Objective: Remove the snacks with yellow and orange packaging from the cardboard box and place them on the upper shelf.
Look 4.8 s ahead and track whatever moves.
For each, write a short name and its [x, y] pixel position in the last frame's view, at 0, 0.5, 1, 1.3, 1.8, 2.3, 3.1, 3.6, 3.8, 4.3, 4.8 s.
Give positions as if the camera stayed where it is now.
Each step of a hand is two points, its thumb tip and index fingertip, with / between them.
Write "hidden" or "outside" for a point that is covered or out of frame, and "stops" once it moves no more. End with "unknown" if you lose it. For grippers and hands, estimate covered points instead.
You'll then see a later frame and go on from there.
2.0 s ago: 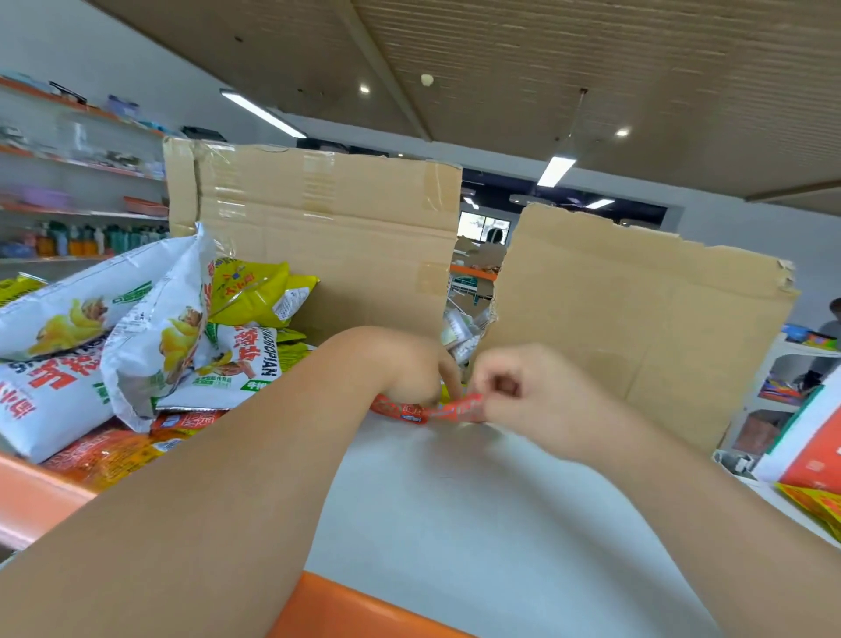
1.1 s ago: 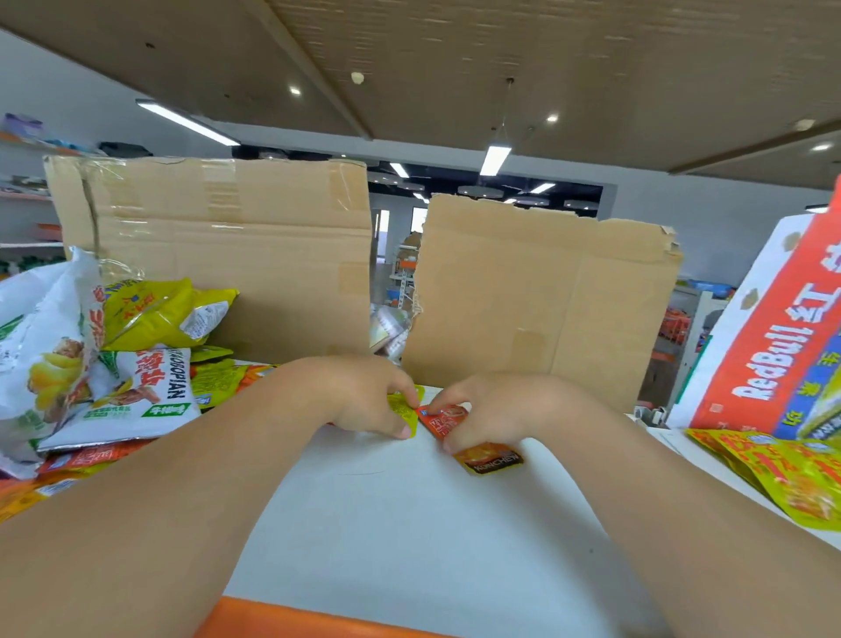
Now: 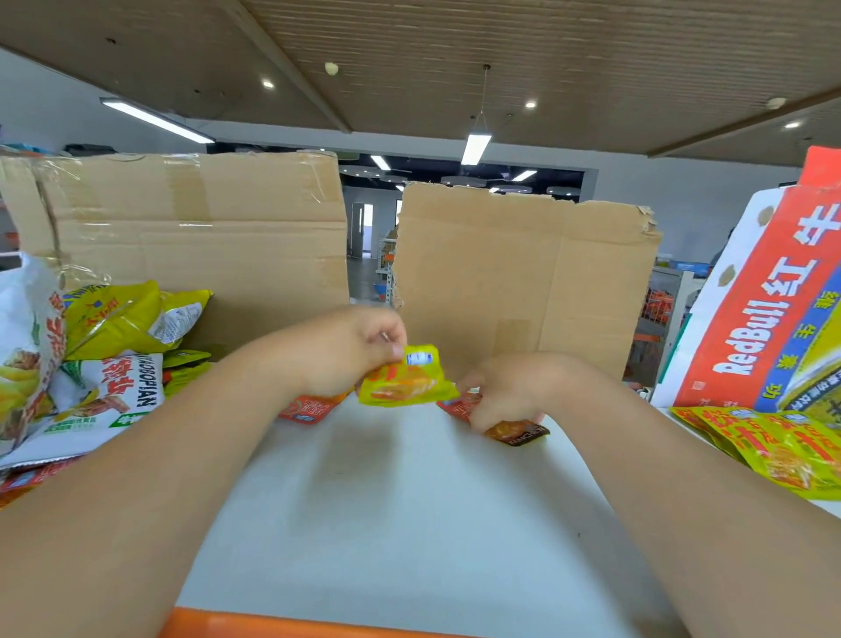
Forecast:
orange snack packet with black end: [497, 420] [500, 423] [488, 399] [556, 318] outside outside outside outside outside outside outside
small yellow snack packet: [406, 379] [392, 450] [424, 431] [500, 405] outside outside outside outside outside outside outside
left hand: [399, 350]/[396, 360] [440, 464]/[442, 406] [420, 440]/[426, 408] [474, 446]/[488, 385] [835, 508]/[813, 415] outside outside outside outside outside outside
right hand: [474, 420]/[455, 405] [465, 423]/[458, 389] [477, 401]/[464, 381] [544, 332]/[537, 301] outside outside outside outside outside outside outside

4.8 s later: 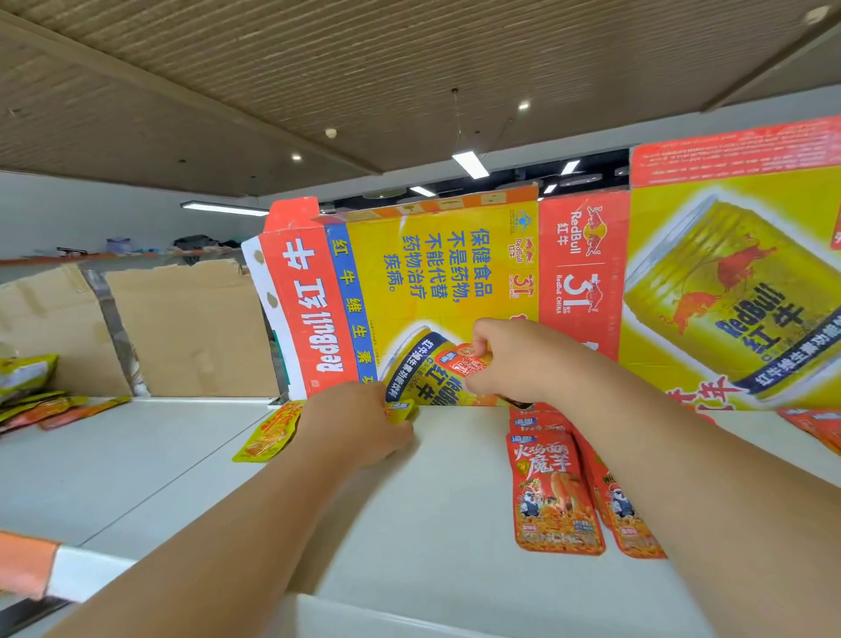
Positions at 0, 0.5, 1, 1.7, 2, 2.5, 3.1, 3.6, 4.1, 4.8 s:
orange snack packet with black end: [473, 364] [504, 374] [694, 361] outside outside outside outside hidden hidden hidden
small yellow snack packet: [397, 413] hidden hidden hidden hidden hidden hidden [379, 430] [379, 430] hidden
left hand: [409, 413]/[382, 408] [446, 405]/[438, 383] [628, 393]/[622, 352] outside outside outside outside outside [358, 351]/[364, 314] outside
right hand: [465, 381]/[480, 357] [465, 376]/[500, 349] [635, 361]/[682, 340] outside outside outside outside outside [411, 311]/[409, 296] [14, 397]/[16, 400]

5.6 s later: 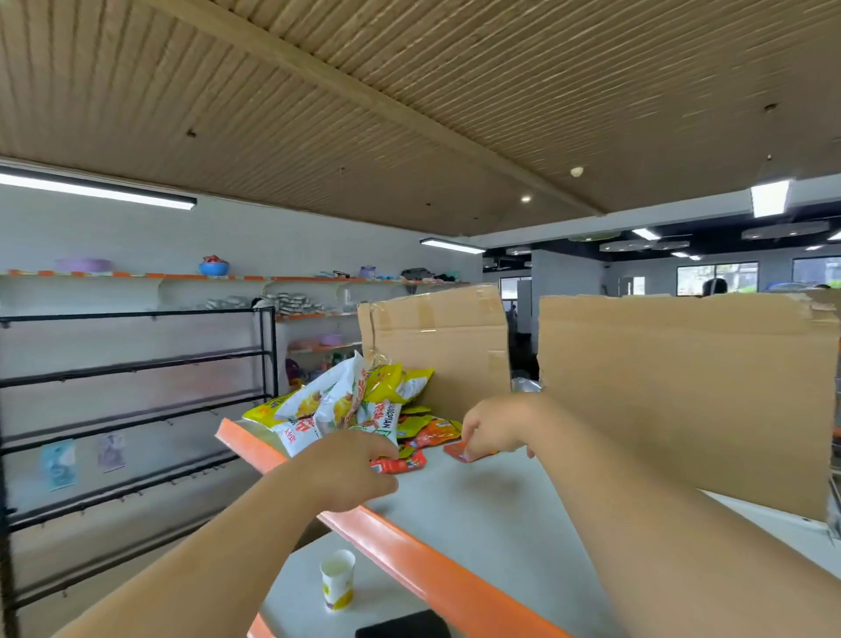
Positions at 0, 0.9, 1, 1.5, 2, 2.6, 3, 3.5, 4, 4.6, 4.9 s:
red-orange konjac snack packet: [398, 462] [448, 467] [466, 464] [468, 466] [477, 469] [469, 481] [469, 478] [471, 479] [521, 465] outside hidden
orange snack packet with black end: [465, 450] [524, 477] [545, 488] [546, 476] [558, 484] [569, 502] [572, 501] [566, 488] [649, 484] hidden hidden
left hand: [396, 477]/[401, 449] [436, 479]/[448, 461] [453, 474]/[465, 459] [465, 483]/[474, 457] [464, 480]/[476, 463] [449, 454]/[462, 438] [464, 486]/[478, 458] [461, 484]/[474, 459] [515, 482]/[529, 447] unknown
right hand: [469, 451]/[479, 444] [506, 471]/[532, 484] [512, 477]/[542, 482] [540, 470]/[537, 461] [580, 465]/[548, 462] [532, 489]/[569, 481] [554, 510]/[580, 481] [558, 501]/[575, 474] [652, 511]/[651, 472] unknown

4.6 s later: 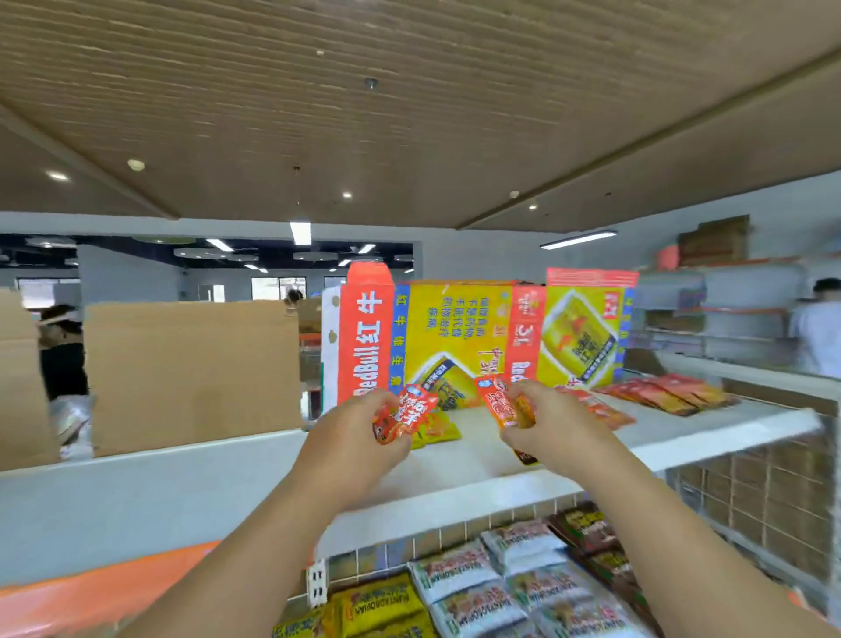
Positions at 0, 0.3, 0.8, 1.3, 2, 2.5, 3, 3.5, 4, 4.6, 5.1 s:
red-orange konjac snack packet: [405, 413] [518, 407] [566, 378] [586, 364] [615, 400] [613, 408] [620, 413] [618, 414] [614, 413] [623, 413] [627, 411]
orange snack packet with black end: [510, 413] [655, 408] [672, 377] [663, 356] [635, 341] [643, 346] [641, 353] stops
left hand: [414, 435]/[404, 404] [532, 429]/[523, 395] [574, 391]/[562, 366] [595, 374]/[582, 354] [637, 401]/[607, 393] [632, 392]/[602, 384] [645, 409]/[613, 404] [634, 406]/[610, 399] [597, 404]/[586, 411] [624, 412]/[611, 392] [619, 410]/[610, 391]
right hand: [506, 427]/[506, 395] [632, 431]/[632, 395] [664, 398]/[663, 368] [643, 376]/[644, 357] [601, 354]/[593, 338] [606, 361]/[599, 346] [602, 367]/[593, 352] stops

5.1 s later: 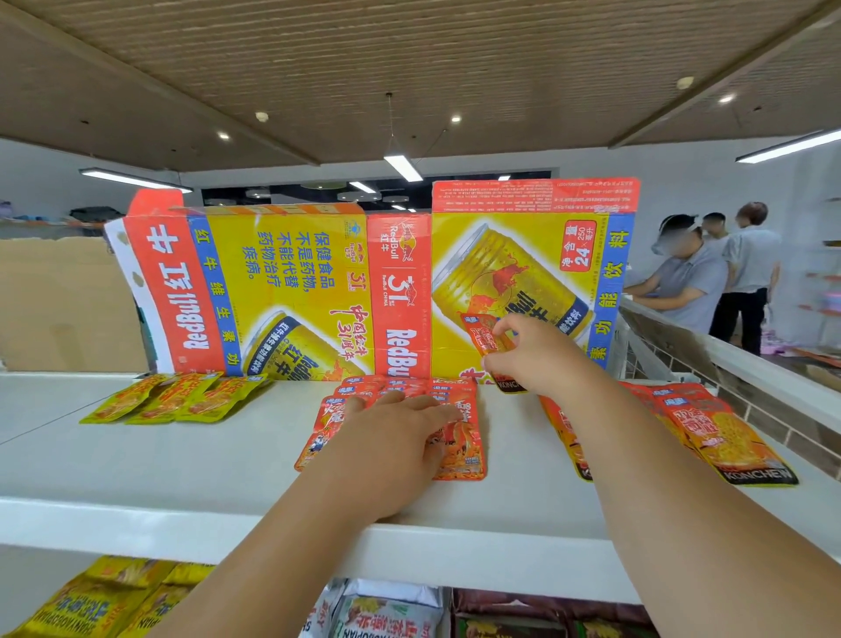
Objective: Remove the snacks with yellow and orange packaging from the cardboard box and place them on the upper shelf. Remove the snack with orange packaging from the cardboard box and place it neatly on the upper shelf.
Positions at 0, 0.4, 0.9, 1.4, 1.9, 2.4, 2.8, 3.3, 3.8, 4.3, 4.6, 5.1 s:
orange snack packet with black end: [494, 347] [557, 337] [713, 387] [571, 425] [567, 424] [577, 434] [585, 443] [585, 443] hidden hidden hidden hidden
left hand: [444, 434]/[462, 397] [507, 398]/[518, 362] [614, 374]/[628, 348] [562, 357]/[577, 354] [563, 360]/[575, 347] [564, 362]/[576, 351] [509, 340]/[529, 328] [215, 350]/[232, 346] outside outside outside outside
right hand: [484, 358]/[492, 331] [542, 343]/[554, 316] [689, 398]/[704, 372] [577, 447]/[600, 425] [575, 457]/[601, 438] [568, 430]/[605, 419] [574, 423]/[607, 414] [400, 394]/[420, 366] outside outside outside outside

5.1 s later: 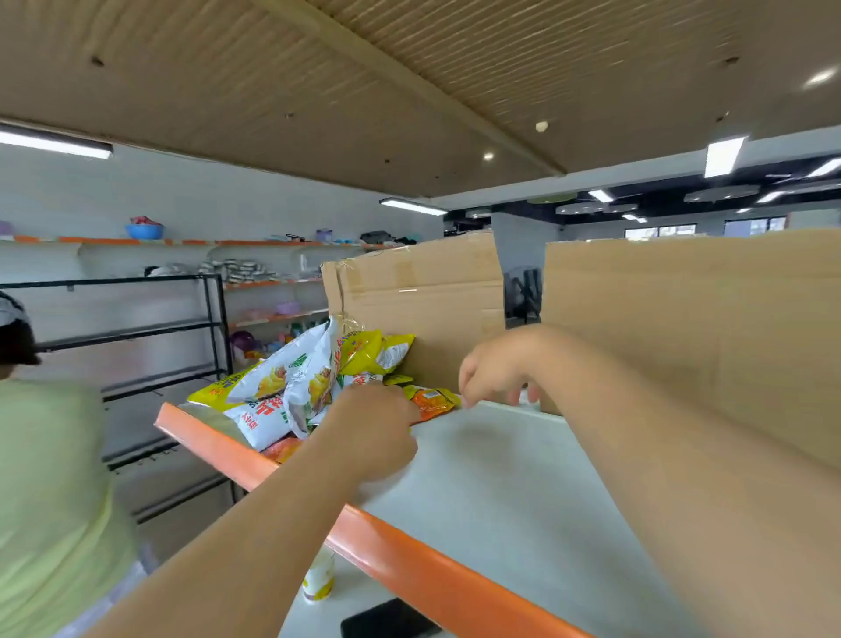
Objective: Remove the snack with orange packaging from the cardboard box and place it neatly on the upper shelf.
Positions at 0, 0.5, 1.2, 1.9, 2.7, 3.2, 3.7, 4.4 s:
orange snack packet with black end: hidden hidden [418, 460] [429, 452] [426, 456] [424, 461] [444, 418] hidden
orange snack packet with black end: [431, 403] [446, 415] [469, 434] [530, 446] [532, 448] [521, 437] [607, 388] hidden
left hand: [409, 427]/[402, 426] [403, 430]/[397, 433] [408, 460]/[430, 452] [408, 439]/[417, 457] [417, 471]/[438, 438] [417, 478]/[434, 442] [441, 443]/[463, 404] unknown
right hand: [463, 402]/[467, 395] [429, 414]/[436, 417] [469, 440]/[513, 452] [525, 422]/[551, 430] [523, 459]/[521, 429] [520, 454]/[520, 421] [609, 414]/[598, 380] unknown

